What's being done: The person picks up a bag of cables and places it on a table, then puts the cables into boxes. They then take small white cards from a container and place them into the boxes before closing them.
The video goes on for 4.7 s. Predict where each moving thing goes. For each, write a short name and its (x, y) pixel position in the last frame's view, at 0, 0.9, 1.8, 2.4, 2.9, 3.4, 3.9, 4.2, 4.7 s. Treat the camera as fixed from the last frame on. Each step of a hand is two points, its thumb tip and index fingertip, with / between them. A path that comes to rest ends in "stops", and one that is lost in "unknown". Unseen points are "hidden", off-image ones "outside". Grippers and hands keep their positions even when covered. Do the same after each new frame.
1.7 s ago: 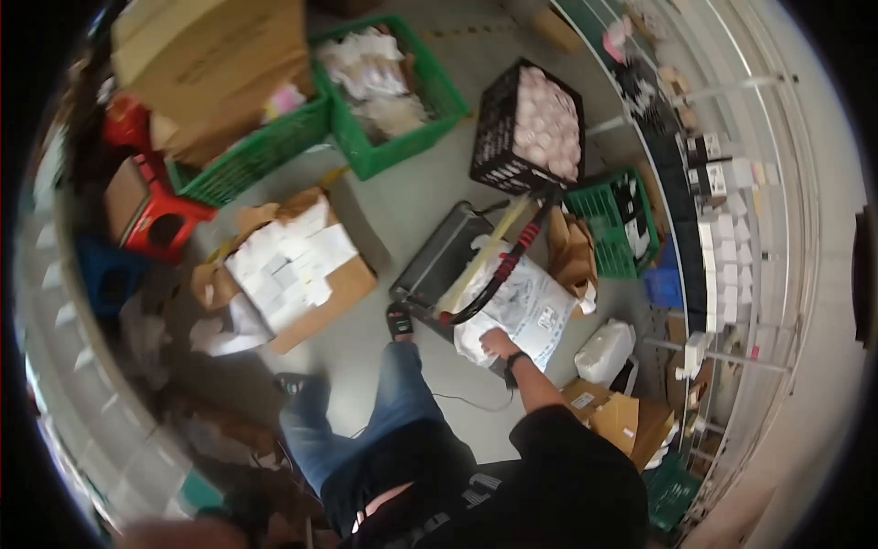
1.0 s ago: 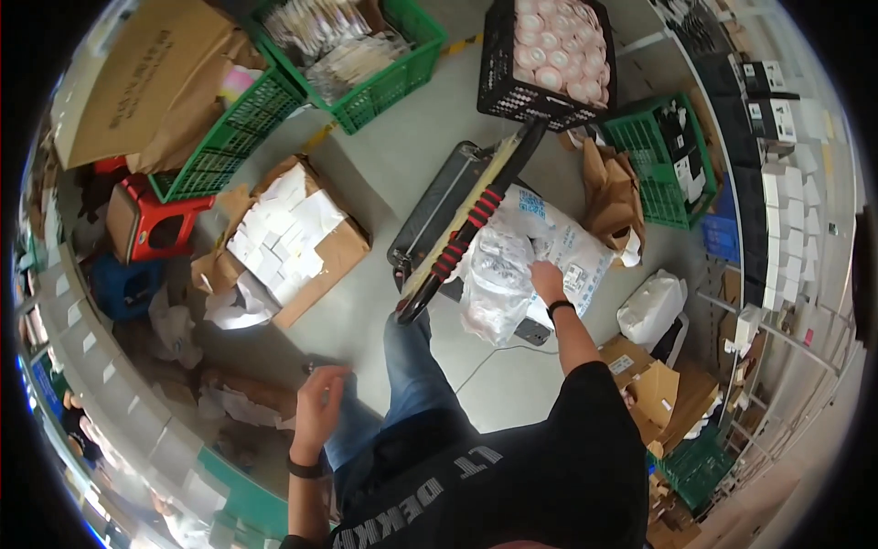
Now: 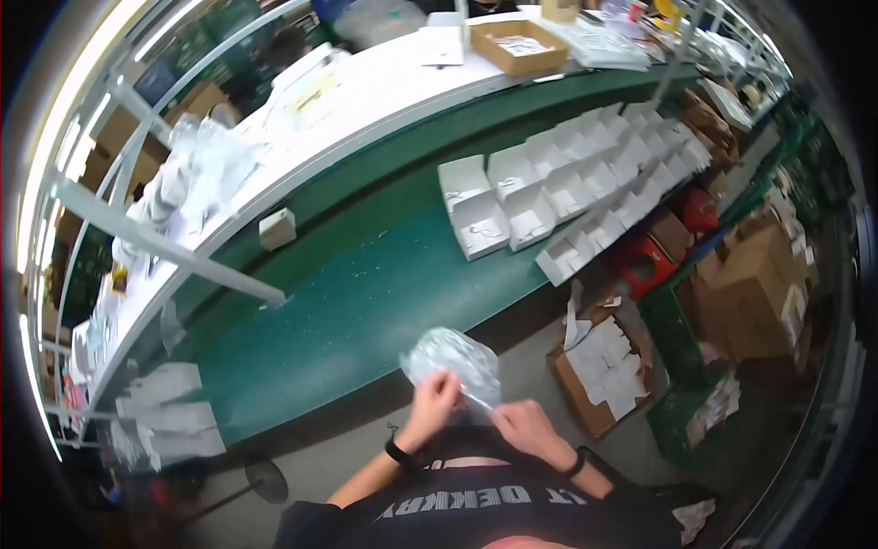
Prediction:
clear plastic bag of white cables: (453, 365) (375, 278) (377, 271) (357, 279) (395, 108) (378, 49) (388, 68) (396, 68) (412, 71)
left hand: (460, 380)/(461, 395) (381, 295)/(383, 304) (343, 282)/(346, 293) (381, 247)/(387, 261) (511, 81)/(484, 105) (436, 26)/(425, 45) (392, 110)/(389, 111) (424, 119)/(455, 113) (422, 107)/(453, 96)
right hand: (490, 419)/(502, 426) (397, 306)/(407, 305) (430, 247)/(438, 247) (404, 301)/(403, 292) (487, 188)/(484, 181) (414, 74)/(420, 75) (422, 76)/(438, 57) (433, 74)/(447, 53) (468, 64)/(465, 72)

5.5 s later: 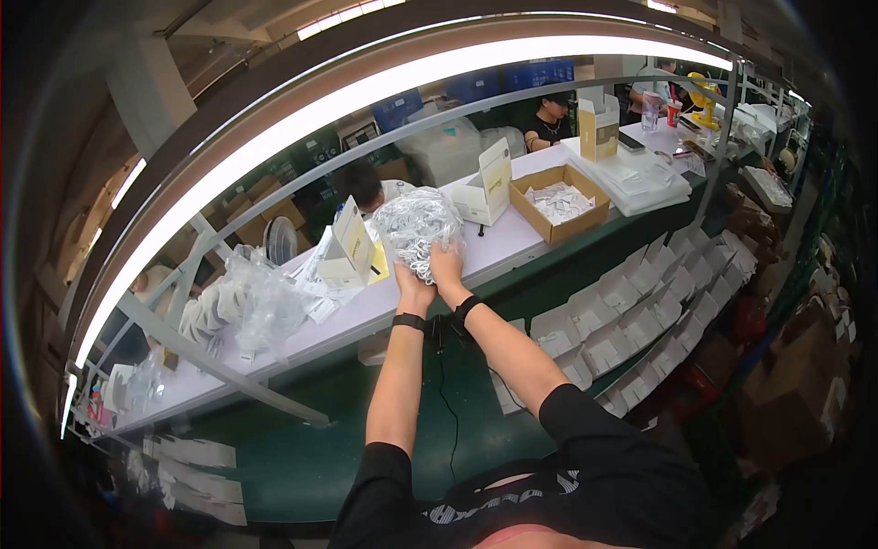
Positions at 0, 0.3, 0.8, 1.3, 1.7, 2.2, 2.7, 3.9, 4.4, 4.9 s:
bunch of coiled white cables: hidden hidden (442, 269) (498, 334) (582, 393) (619, 393) (688, 345) (738, 267) (743, 269) (737, 258)
left hand: (402, 245)/(420, 233) (389, 257)/(407, 239) (405, 287)/(421, 277) (427, 287)/(444, 285) (540, 384)/(537, 358) (629, 396)/(612, 374) (672, 357)/(678, 345) (734, 267)/(735, 259) (716, 259)/(712, 252) (733, 248)/(733, 252)
right hand: (433, 239)/(444, 235) (432, 233)/(437, 235) (452, 251)/(447, 258) (499, 311)/(496, 320) (584, 372)/(578, 381) (614, 376)/(611, 383) (675, 331)/(675, 341) (726, 261)/(729, 263) (735, 262)/(736, 264) (730, 255)/(729, 258)

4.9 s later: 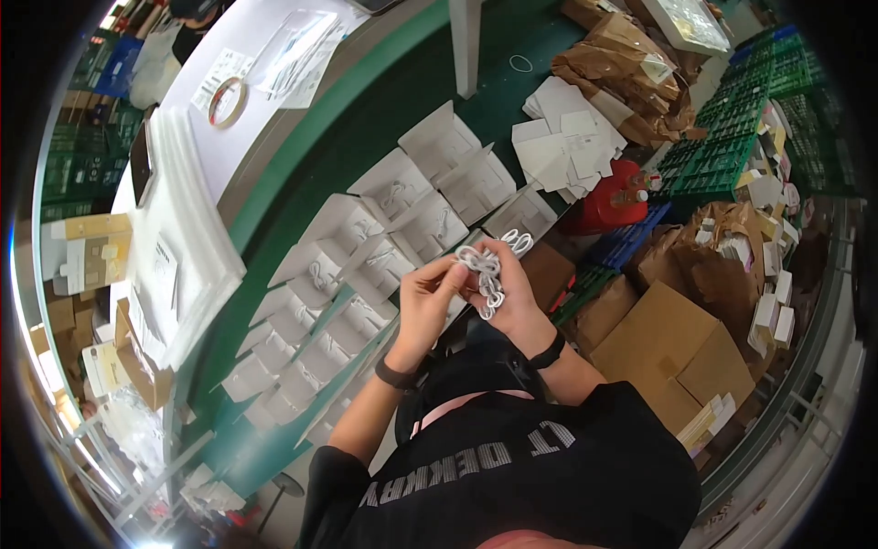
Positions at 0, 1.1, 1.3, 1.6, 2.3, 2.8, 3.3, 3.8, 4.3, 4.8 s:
bunch of coiled white cables: (490, 272) (533, 284) (537, 299) (526, 307) (486, 300) (482, 299) (462, 329) (412, 351) hidden hidden
coiled white cable: hidden (481, 200) (479, 190) (475, 177) (475, 177) (475, 177) (475, 177) (475, 177) hidden hidden
left hand: (463, 270)/(473, 265) (465, 192)/(466, 187) (495, 238)/(490, 216) (510, 277)/(508, 268) (494, 306)/(502, 306) (475, 310)/(484, 305) (465, 331)/(470, 319) (420, 349)/(425, 346) (409, 387)/(415, 368) (339, 452)/(338, 437)
right hand: (486, 241)/(478, 254) (517, 251)/(507, 265) (513, 275)/(510, 289) (508, 299)/(509, 311) (489, 277)/(478, 276) (493, 277)/(489, 271) (473, 326)/(470, 315) (464, 315)/(467, 309) (307, 438)/(300, 428) (175, 462)/(173, 458)

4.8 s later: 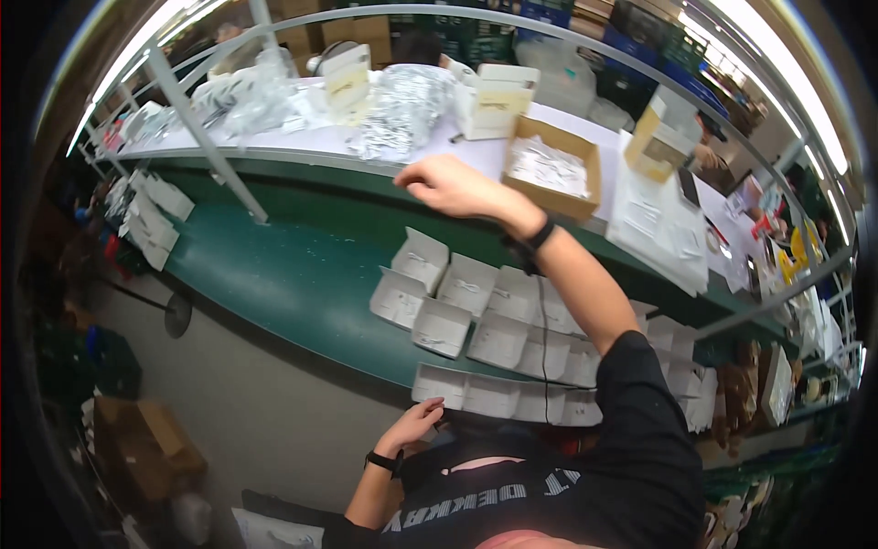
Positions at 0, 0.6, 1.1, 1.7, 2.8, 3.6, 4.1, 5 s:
small bunch of coiled white cables: hidden hidden (452, 335) (484, 406) (434, 392) hidden hidden hidden
row of three open white boxes: (487, 395) (487, 395) (487, 395) (487, 395) (486, 399) (461, 381) (476, 378) (476, 378)
left hand: (442, 412)/(443, 400) (391, 417)/(395, 406) (437, 348)/(447, 334) (487, 398)/(491, 408) (442, 394)/(437, 397) (422, 367)/(418, 361) (413, 395)/(410, 381) (384, 359)/(384, 344)
right hand: (414, 188)/(402, 183) (410, 120)/(418, 118) (464, 343)/(464, 345) (541, 416)/(544, 413) (522, 415)/(524, 409) (497, 398)/(503, 389) (603, 203)/(602, 195) (569, 175)/(570, 169)

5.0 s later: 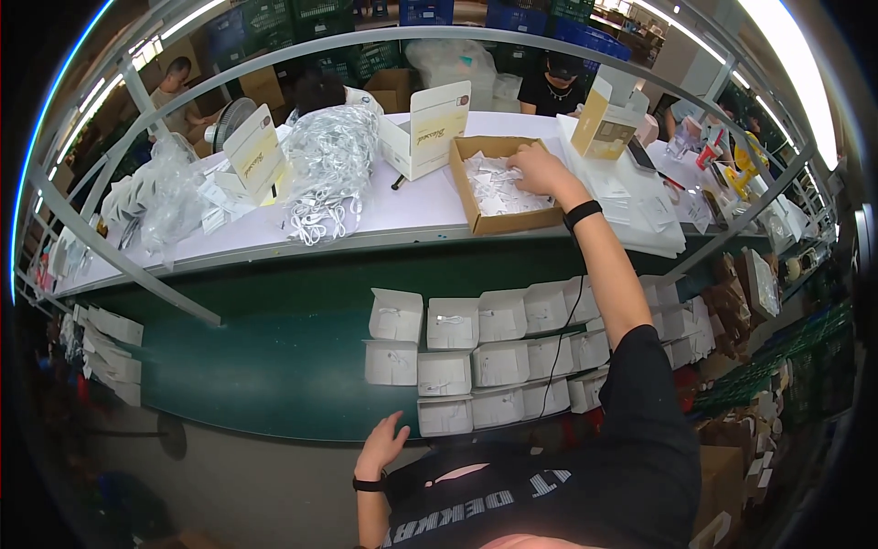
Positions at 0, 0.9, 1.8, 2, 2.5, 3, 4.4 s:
stack of small white cards: hidden (520, 152) (427, 362) (440, 368) (415, 375) (418, 366) (359, 377)
left hand: (406, 429)/(398, 412) (408, 385)/(411, 370) (423, 355)/(430, 339) (438, 364)/(442, 353) (419, 371)/(419, 365) (393, 374)/(400, 372) (361, 367)/(367, 365)
right hand: (522, 182)/(521, 174) (523, 156)/(532, 158) (450, 371)/(434, 357) (456, 366)/(451, 347) (429, 362)/(432, 360) (401, 380)/(409, 373) (396, 328)/(398, 328)

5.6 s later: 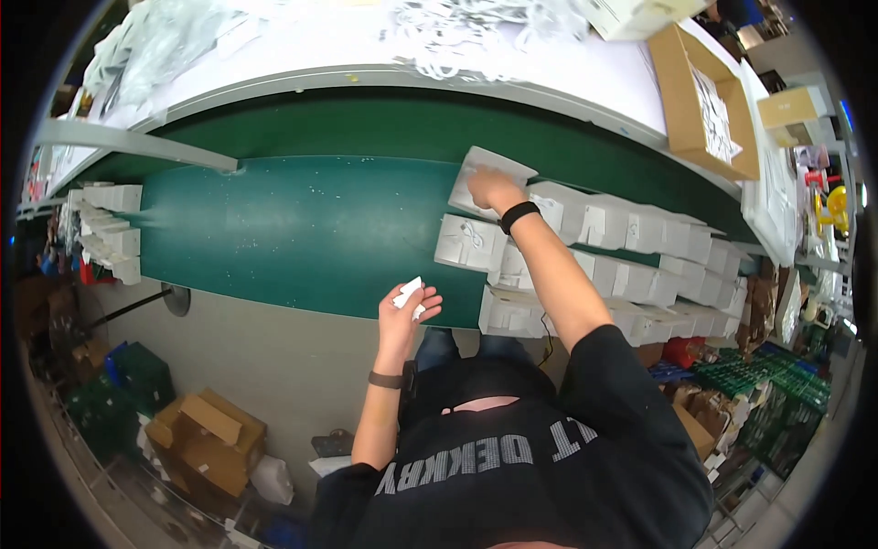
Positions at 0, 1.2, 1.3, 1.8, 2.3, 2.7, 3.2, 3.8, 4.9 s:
stack of small white cards: (409, 295) (500, 275) (502, 269) (507, 329) (580, 307) (605, 277) (516, 335) (564, 350) (564, 352)
small white card: hidden (538, 259) (553, 231) (551, 208) stops
left hand: (419, 287)/(423, 282) (513, 271)/(515, 275) (513, 265)/(516, 268) (519, 316)/(523, 321) (593, 287)/(595, 292) (613, 275)/(611, 273) (525, 336)/(519, 343) (575, 345)/(574, 333) (574, 350)/(573, 350)
right hand: (484, 192)/(482, 189) (555, 255)/(554, 267) (568, 228)/(566, 238) (557, 287)/(556, 284) (611, 272)/(606, 277) (628, 258)/(627, 268) (630, 299)/(625, 289) (581, 340)/(578, 337) (583, 347)/(581, 350)

